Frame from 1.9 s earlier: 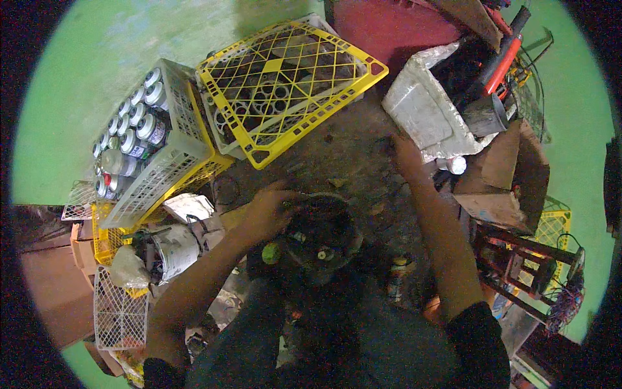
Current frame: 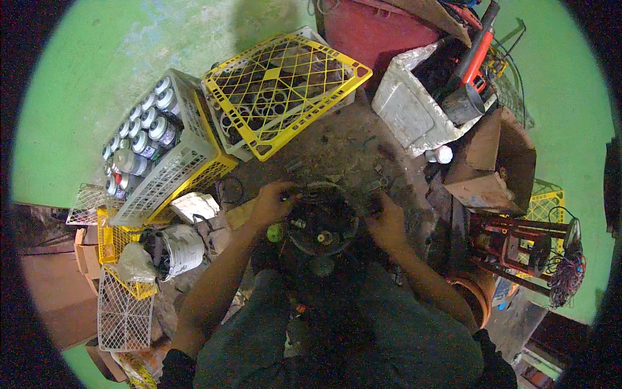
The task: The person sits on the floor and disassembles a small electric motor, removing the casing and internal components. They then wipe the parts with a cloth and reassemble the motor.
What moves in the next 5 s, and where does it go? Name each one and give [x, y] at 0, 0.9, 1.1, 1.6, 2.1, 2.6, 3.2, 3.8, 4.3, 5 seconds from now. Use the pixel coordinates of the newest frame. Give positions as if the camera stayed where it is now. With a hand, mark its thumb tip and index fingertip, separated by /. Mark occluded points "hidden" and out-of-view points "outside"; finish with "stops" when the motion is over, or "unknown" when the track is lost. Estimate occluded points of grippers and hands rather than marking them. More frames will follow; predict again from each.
gray notched metal plate: hidden hidden hidden hidden hidden [420, 171] [529, 225] [358, 268] [388, 214] hidden
left hand: [298, 197]/[297, 186] [297, 193]/[297, 183] [298, 188]/[298, 178] [300, 184]/[301, 178] [296, 186]/[296, 179] [229, 207]/[228, 195] outside [347, 276]/[335, 249] [303, 251]/[297, 225] [292, 262]/[284, 242]
right hand: [362, 211]/[370, 197] [360, 210]/[363, 201] [389, 199]/[391, 189] [380, 200]/[368, 176] [383, 207]/[375, 190] [414, 173]/[419, 164] [572, 205]/[562, 139] [375, 254]/[388, 262] [374, 222]/[378, 201] [357, 203]/[366, 188]

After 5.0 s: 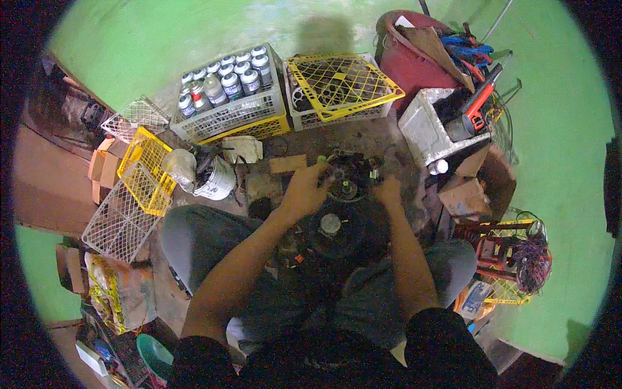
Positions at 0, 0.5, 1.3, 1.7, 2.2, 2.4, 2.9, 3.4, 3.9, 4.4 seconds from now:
small perforated metal piece: hidden hidden [376, 184] [374, 170] [400, 178] hidden hidden hidden hidden hidden
thin metal rod: hidden hidden hidden hidden hidden hidden hidden hidden [384, 158] [376, 147]
thin metal strip: hidden hidden hidden hidden hidden hidden hidden hidden [386, 170] [368, 178]
left hand: [332, 176]/[330, 163] [332, 169]/[331, 155] [335, 169]/[330, 161] [364, 178]/[359, 169] [350, 167]/[346, 155] [346, 164]/[342, 152] [336, 164]/[330, 156] [338, 157]/[334, 148] [364, 166]/[364, 152] [351, 130]/[344, 128]
right hand: [371, 184]/[381, 175] [370, 185]/[377, 179] [373, 186]/[380, 181] [385, 168]/[383, 164] [393, 175]/[394, 168] [390, 178]/[397, 168] [375, 179]/[381, 173] [364, 188]/[373, 174] [414, 163]/[409, 164] [398, 166]/[395, 168]

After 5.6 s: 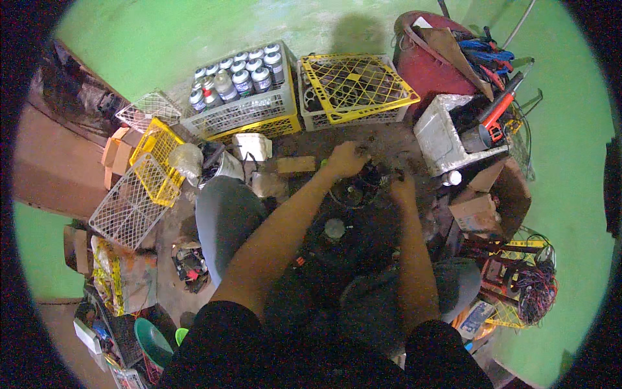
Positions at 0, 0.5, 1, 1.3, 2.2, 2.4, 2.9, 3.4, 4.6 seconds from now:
small orange part: [299, 261] [299, 261] [299, 261] [299, 261] hidden hidden [313, 252] [300, 231] hidden
left hand: [368, 157]/[362, 147] [299, 165]/[294, 161] [299, 233]/[289, 225] [302, 248]/[293, 247] [308, 253]/[310, 260] [311, 253]/[311, 259] [316, 250]/[314, 254] [306, 221]/[299, 219] [313, 239]/[308, 241]
right hand: [390, 173]/[395, 167] [372, 158]/[382, 145] [309, 230]/[304, 222] [302, 245]/[293, 234] [311, 257]/[310, 242] [308, 248]/[315, 236] [317, 253]/[315, 245] [306, 228]/[309, 222] [313, 243]/[316, 238]

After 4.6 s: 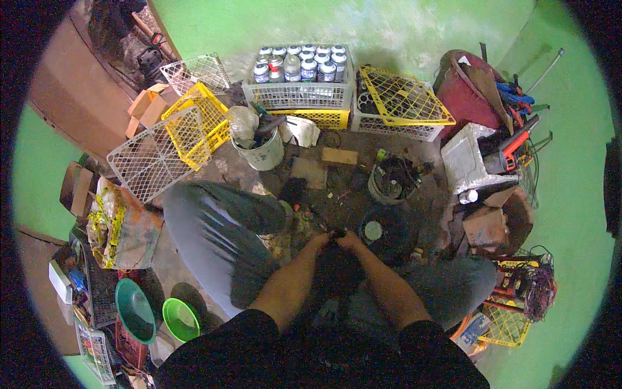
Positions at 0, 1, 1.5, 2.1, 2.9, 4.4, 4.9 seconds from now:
yellow lattice crate lid: [404, 98] [404, 98] [404, 98] [407, 99] [416, 75] [423, 81] [423, 78]
black ring-shaped motor part: [336, 239] [390, 153] [486, 86] [452, 159] [417, 116] hidden hidden
left hand: [334, 234]/[327, 236] [372, 151]/[364, 133] [426, 92]/[418, 63] [388, 119]/[372, 102] [397, 72]/[400, 74] [383, 94]/[387, 100] [376, 104]/[373, 103]
right hand: [334, 236]/[336, 233] [385, 190]/[396, 160] [477, 122]/[495, 98] [452, 169]/[454, 155] [415, 124]/[424, 116] [458, 108]/[462, 98] [472, 97]/[481, 86]

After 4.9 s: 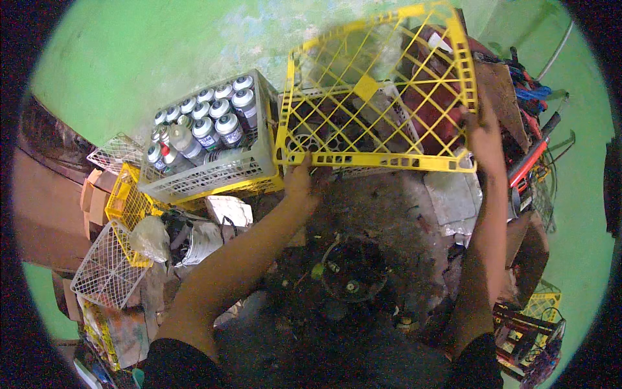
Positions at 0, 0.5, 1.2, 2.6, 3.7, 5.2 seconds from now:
small bucket of scrap parts: [354, 268] [354, 268] [354, 268] [353, 268] [411, 189] [416, 188]
yellow lattice crate lid: [375, 95] [349, 101] [347, 119] [354, 122] stops
left hand: [310, 157]/[307, 152] [305, 159]/[301, 156] [313, 152]/[314, 164] [315, 277]/[332, 249] [383, 190]/[382, 173] [342, 252]/[348, 239]
right hand: [462, 111]/[474, 87] [438, 132]/[442, 129] [412, 154]/[416, 142] [378, 284]/[383, 262] [430, 190]/[433, 174] [384, 269]/[379, 257]

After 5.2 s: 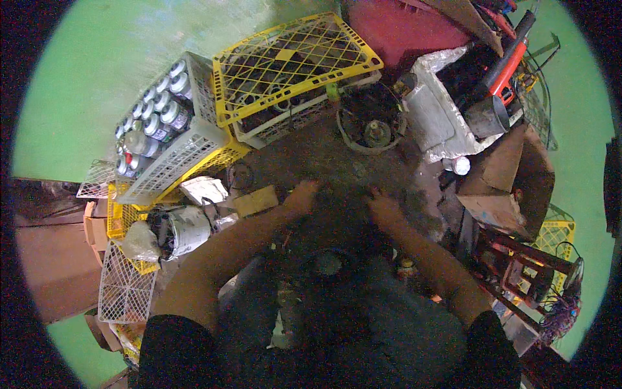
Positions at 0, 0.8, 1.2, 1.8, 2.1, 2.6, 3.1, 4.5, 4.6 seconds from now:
gray metal scrap piece: hidden [325, 145] [327, 137] [349, 134] [363, 139] [364, 139] [359, 148] hidden hidden
left hand: [323, 201]/[327, 186] [332, 154]/[325, 134] [330, 145]/[323, 124] [355, 140]/[351, 125] [370, 144]/[368, 128] [371, 140]/[372, 126] [364, 149]/[368, 134] [350, 214]/[360, 209] [348, 213]/[358, 207]
right hand: [374, 210]/[365, 198] [386, 135]/[390, 118] [376, 148]/[372, 134] [387, 161]/[382, 144] [398, 140]/[401, 125] [421, 132]/[426, 126] [401, 129]/[404, 122] [412, 203]/[413, 193] [414, 199]/[417, 187]

